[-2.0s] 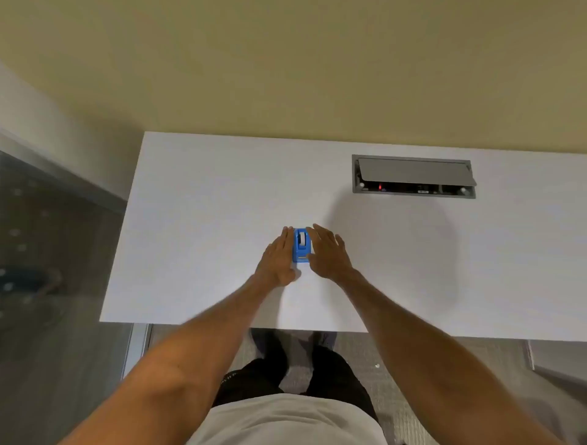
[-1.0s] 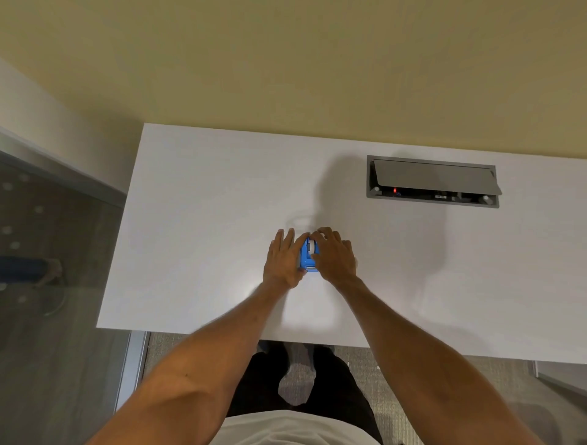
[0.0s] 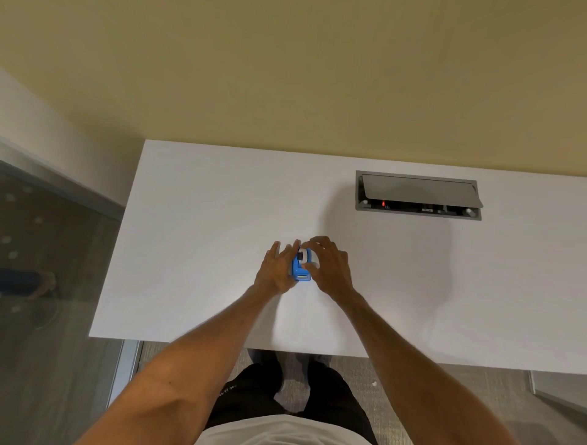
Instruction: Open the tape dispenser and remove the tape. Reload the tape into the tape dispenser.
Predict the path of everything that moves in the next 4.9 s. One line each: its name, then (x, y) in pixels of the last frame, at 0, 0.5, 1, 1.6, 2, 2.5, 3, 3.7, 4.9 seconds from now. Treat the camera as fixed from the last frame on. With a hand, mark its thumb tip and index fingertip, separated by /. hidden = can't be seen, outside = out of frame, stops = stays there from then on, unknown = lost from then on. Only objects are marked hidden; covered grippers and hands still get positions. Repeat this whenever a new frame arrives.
white empty tape roll: (305, 256) (309, 251) (313, 243) (311, 240) (306, 233) (287, 232) (262, 244) hidden (261, 248)
black spool hub: (300, 256) (307, 251) (311, 243) (307, 240) (310, 234) (307, 236) (303, 238) (302, 234) (314, 243)
left hand: (297, 275)/(296, 241) (302, 249)/(316, 257) (308, 239)/(317, 245) (310, 227)/(313, 238) (312, 232)/(307, 230) (291, 232)/(284, 230) (257, 252)/(259, 239) (283, 236)/(288, 225) (310, 243)/(310, 242)
right hand: (305, 258)/(307, 246) (316, 259)/(315, 244) (318, 248)/(317, 233) (310, 242)/(311, 231) (308, 238)/(311, 231) (309, 237)/(311, 235) (310, 240)/(306, 238) (307, 235)/(307, 233) (335, 281)/(344, 258)

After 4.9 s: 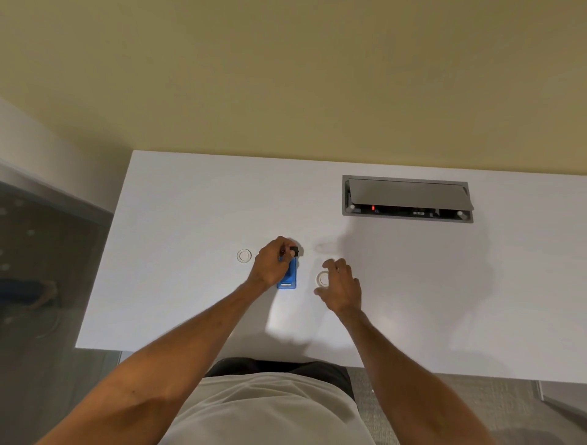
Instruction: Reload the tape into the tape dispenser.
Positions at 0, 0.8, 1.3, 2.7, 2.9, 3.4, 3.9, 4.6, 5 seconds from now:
clear tape roll: (324, 279) (309, 252) (304, 247) (302, 244) (301, 243) (298, 244) (290, 258) stops
left hand: (290, 251)/(291, 250) (287, 246)/(294, 248) (287, 243)/(294, 240) (295, 240)/(295, 237) (291, 240)/(293, 237) (289, 242)/(293, 236) (264, 265)/(270, 243) (282, 289)/(284, 262) (280, 285)/(281, 253)
right hand: (317, 289)/(327, 265) (307, 265)/(314, 246) (299, 259)/(307, 245) (294, 249)/(305, 234) (293, 246)/(303, 235) (288, 247)/(298, 236) (288, 266)/(291, 250) (281, 264)/(286, 248) (281, 265)/(289, 248)

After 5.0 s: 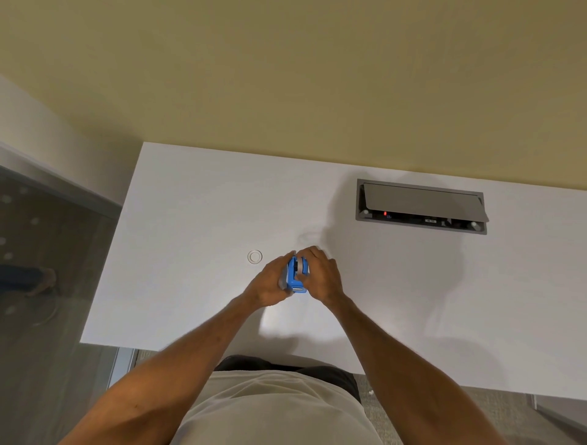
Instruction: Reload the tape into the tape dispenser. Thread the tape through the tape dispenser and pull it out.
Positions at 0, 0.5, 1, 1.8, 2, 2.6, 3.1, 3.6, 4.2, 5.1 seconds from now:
left hand: (293, 290)/(294, 257) (293, 286)/(297, 265) (297, 281)/(299, 265) (299, 273)/(297, 258) stops
right hand: (295, 269)/(302, 252) (295, 272)/(300, 253) (300, 270)/(300, 258) (300, 258)/(304, 259) (300, 259)/(302, 258) (297, 263)/(302, 257) stops

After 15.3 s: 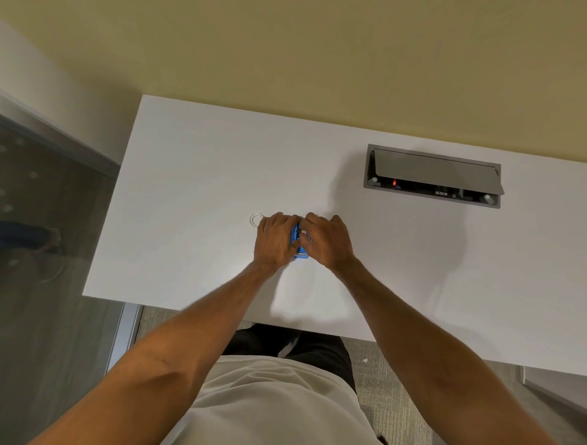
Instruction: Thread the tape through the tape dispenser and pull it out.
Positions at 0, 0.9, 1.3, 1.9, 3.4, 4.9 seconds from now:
left hand: (307, 234)/(298, 226) (304, 235)/(300, 225) (305, 234)/(296, 225) (306, 234)/(297, 225) (296, 238)/(301, 226) (299, 253)/(295, 221)
right hand: (298, 232)/(305, 225) (297, 237)/(309, 230) (299, 236)/(308, 230) (297, 238)/(310, 232) (291, 239)/(295, 242) (296, 257)/(297, 260)

